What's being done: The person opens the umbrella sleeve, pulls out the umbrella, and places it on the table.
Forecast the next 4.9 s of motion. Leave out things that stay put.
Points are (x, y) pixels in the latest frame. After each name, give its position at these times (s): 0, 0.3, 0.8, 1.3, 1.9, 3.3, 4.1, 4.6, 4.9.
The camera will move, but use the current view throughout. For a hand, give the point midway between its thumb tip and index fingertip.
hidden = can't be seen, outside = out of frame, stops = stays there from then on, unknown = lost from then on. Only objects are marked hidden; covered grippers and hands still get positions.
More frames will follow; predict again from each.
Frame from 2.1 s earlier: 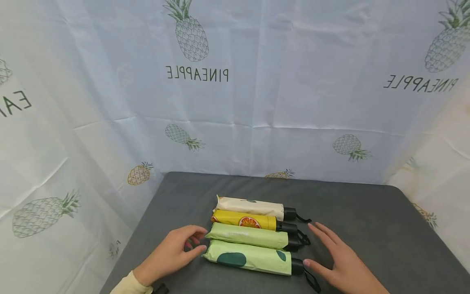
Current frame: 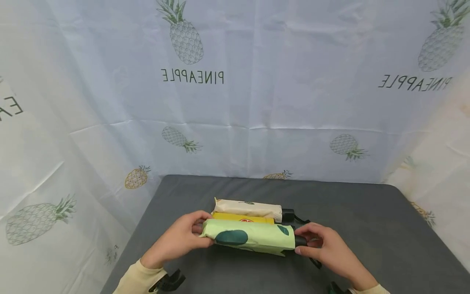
light green sleeve with dark green patches: (249, 234) (253, 209) (258, 197) (261, 198) (260, 199) (258, 196) stops
black and green folding umbrella: (300, 241) (302, 214) (306, 200) (309, 199) (308, 201) (312, 198) (315, 198) (319, 197) (322, 197)
left hand: (215, 235) (222, 208) (230, 196) (231, 197) (230, 197) (228, 196) stops
right hand: (296, 244) (297, 216) (302, 201) (306, 199) (306, 200) (321, 195) (330, 194) (339, 193) (346, 194)

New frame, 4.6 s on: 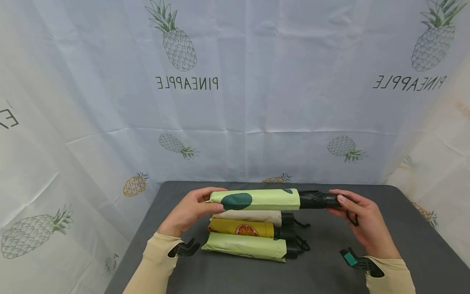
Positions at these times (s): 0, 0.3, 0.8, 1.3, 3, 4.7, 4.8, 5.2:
light green sleeve with dark green patches: (255, 200) (255, 200) (255, 200) (253, 198) (254, 200) (247, 281) stops
black and green folding umbrella: (317, 200) (321, 200) (324, 200) (327, 200) hidden (329, 211) stops
left hand: (223, 201) (223, 201) (222, 201) (222, 200) (221, 203) (201, 242) (203, 237) (212, 240)
right hand: (337, 196) (343, 196) (350, 197) (357, 197) unknown

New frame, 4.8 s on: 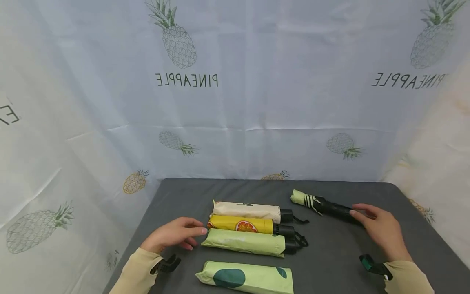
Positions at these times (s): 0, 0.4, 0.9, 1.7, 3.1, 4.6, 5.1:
light green sleeve with small leaves: (245, 243) (245, 243) (244, 243) (244, 240) (249, 209) stops
black and green folding umbrella: (291, 245) (291, 245) (290, 245) (291, 241) (299, 212) (306, 210) (308, 208)
left hand: (203, 234) (212, 237) (212, 244) (207, 240) (217, 206) stops

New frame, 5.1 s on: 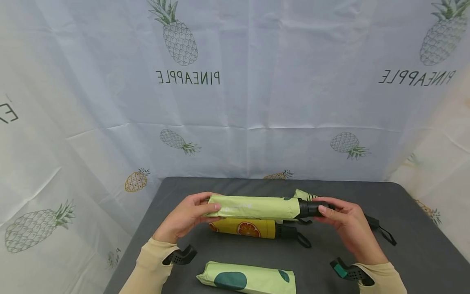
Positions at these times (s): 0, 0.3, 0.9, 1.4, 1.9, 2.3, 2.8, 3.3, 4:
light green sleeve with small leaves: (254, 207) (253, 206) (251, 204) (250, 204) (249, 202) stops
black and green folding umbrella: (312, 209) (314, 207) (317, 205) (317, 205) (319, 204) (321, 203) (322, 203) (326, 203) (328, 203)
right hand: (318, 204) (321, 203) (330, 201) (336, 201) (341, 200) (345, 199) (348, 199) (356, 198) (362, 199)

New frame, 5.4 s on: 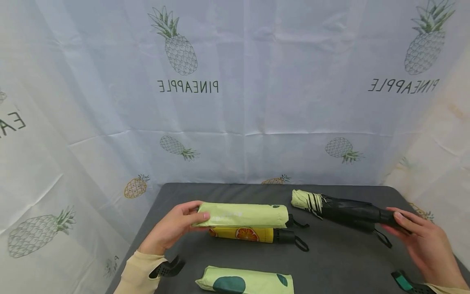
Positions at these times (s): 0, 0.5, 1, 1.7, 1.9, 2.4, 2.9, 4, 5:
light green sleeve with small leaves: (243, 216) (243, 246) (244, 256) stops
yellow sleeve with orange slice print: (242, 234) (242, 234) (242, 234) (242, 234) (242, 234) (242, 234) (243, 233) (243, 225) (243, 215)
black folding umbrella: (284, 236) (284, 236) (284, 236) (284, 236) (284, 236) (284, 236) (283, 236) (288, 228) (292, 217)
left hand: (210, 214) (214, 238) (219, 249) (213, 243) (207, 237) (214, 226) (214, 230) (213, 227) (217, 216)

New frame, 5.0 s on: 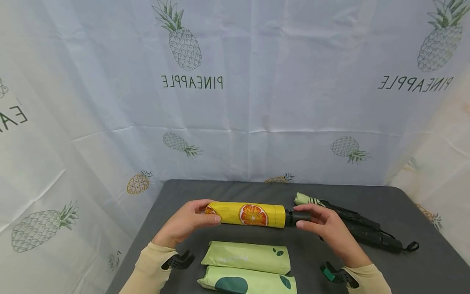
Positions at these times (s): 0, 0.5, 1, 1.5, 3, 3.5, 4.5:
right hand: (298, 217) (299, 215) (301, 214) (305, 213) (311, 210) (313, 210) (317, 209)

